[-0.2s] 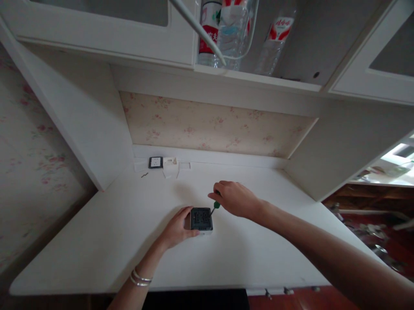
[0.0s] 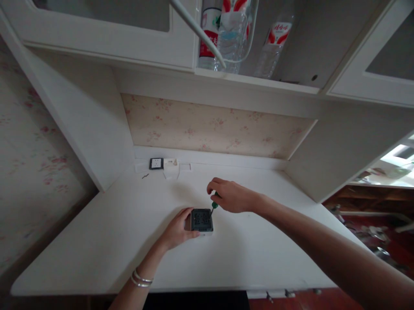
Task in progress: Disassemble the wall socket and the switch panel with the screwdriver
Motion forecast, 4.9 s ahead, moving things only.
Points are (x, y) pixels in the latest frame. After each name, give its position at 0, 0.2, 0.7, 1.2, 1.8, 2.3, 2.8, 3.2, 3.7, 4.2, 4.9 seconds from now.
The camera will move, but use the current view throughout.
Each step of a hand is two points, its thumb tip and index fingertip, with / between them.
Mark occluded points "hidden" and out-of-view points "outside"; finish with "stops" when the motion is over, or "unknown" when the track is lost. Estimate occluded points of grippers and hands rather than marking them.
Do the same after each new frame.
left hand: (198, 234)/(196, 209) (198, 234)/(196, 209) (198, 235)/(196, 210) (198, 236)/(196, 209) (197, 234)/(196, 211) (199, 238)/(196, 210) (198, 238)/(196, 211) (198, 238)/(196, 212) (200, 239)/(199, 212) stops
right hand: (215, 197)/(209, 195) (209, 196)/(210, 192) (210, 192)/(211, 191) (212, 193)/(208, 193) (211, 202)/(206, 193) (207, 192)/(207, 195) (210, 200)/(198, 194) (213, 203)/(202, 196) (207, 197)/(206, 191) (218, 201)/(206, 198) (223, 203)/(213, 203)

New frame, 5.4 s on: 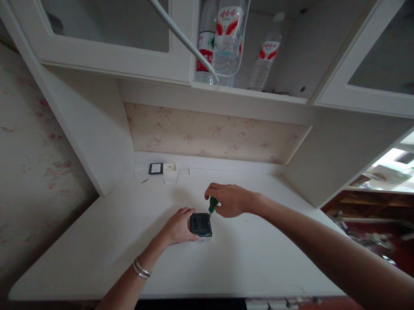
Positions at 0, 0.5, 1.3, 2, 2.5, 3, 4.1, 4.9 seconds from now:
green-handled screwdriver: (212, 208) (214, 197) (219, 224) hidden hidden hidden hidden (203, 197)
dark square socket panel: (201, 225) (200, 222) (199, 220) (200, 216) stops
left hand: (197, 240)/(198, 211) (197, 237)/(195, 209) (194, 236)/(193, 208) (198, 229)/(190, 204) (190, 217)/(191, 210) (191, 216)/(192, 210) (190, 217)/(190, 212) (191, 218)/(191, 214)
right hand: (215, 208)/(206, 200) (232, 195)/(221, 197) (225, 238)/(220, 231) (210, 216)/(207, 209) (207, 214)/(205, 209) (209, 215)/(208, 210) (204, 221)/(203, 215) (207, 216)/(202, 212)

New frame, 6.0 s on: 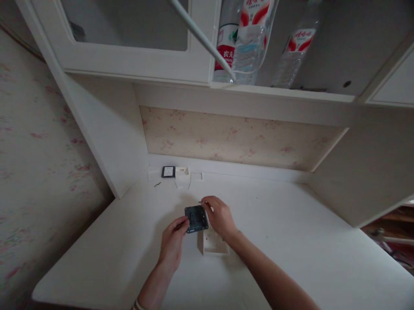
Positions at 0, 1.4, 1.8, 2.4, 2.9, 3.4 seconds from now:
green-handled screwdriver: (227, 222) (227, 222) (227, 222) (227, 222) (239, 251) (163, 248)
dark square socket panel: (196, 219) (184, 194) stops
white socket back box: (214, 242) (212, 240) (216, 187) (204, 176) (207, 180) (207, 180)
small metal screw: (202, 203) (196, 188) stops
left hand: (189, 220)/(188, 217) (178, 197)/(178, 193) (177, 194)/(178, 191) (194, 219)/(195, 215) (221, 248)/(220, 242) (161, 240)/(162, 230)
right hand: (205, 204)/(200, 202) (223, 266)/(215, 252) (220, 195)/(218, 196) (214, 189)/(209, 179) (231, 249)/(226, 233) (223, 264)/(215, 253)

